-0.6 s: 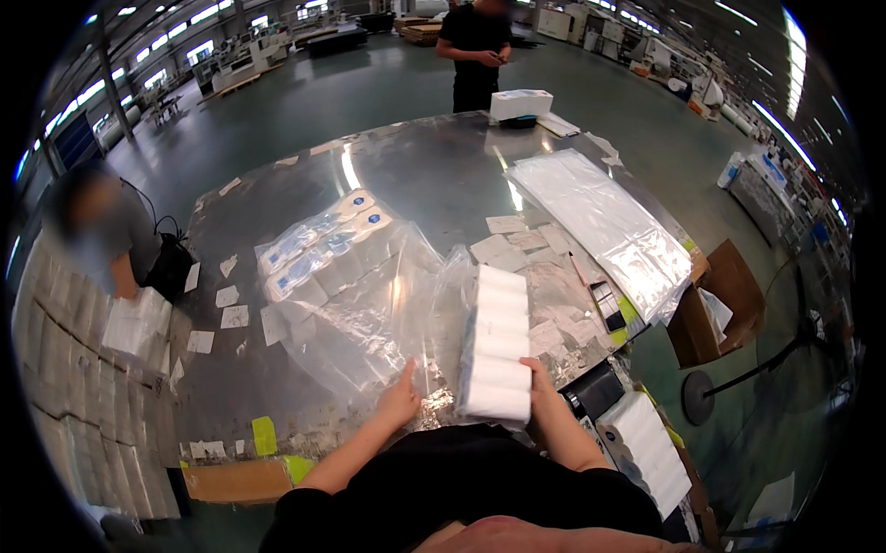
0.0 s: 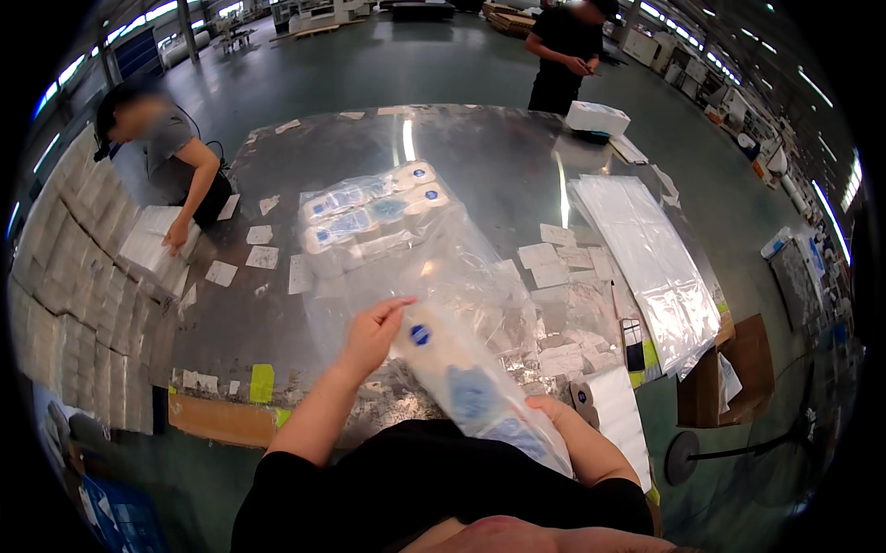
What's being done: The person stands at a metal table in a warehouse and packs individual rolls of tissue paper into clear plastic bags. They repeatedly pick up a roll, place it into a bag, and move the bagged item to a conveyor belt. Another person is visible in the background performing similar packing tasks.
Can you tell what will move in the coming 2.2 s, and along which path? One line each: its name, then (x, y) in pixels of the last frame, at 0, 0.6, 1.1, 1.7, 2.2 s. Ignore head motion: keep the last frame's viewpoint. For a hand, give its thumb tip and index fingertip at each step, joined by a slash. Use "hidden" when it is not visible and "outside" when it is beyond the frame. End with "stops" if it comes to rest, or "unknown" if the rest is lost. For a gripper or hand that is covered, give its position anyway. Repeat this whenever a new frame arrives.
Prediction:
wrapped pack of tissue rolls: (478, 391) (392, 250) stops
wrapped pack of tissue rolls: (615, 419) (615, 419) (591, 340) (547, 354) (517, 373)
large clear plastic bag: (408, 276) (398, 275) (401, 294) (403, 286) (401, 285)
left hand: (400, 312)/(412, 303) (434, 370)/(450, 355) (398, 385)/(402, 382) (387, 376)/(389, 376) (461, 391)/(465, 385)
right hand: (527, 393)/(504, 395) (408, 324)/(396, 313) (566, 339)/(570, 330) (535, 389)/(553, 374) (494, 420)/(499, 410)

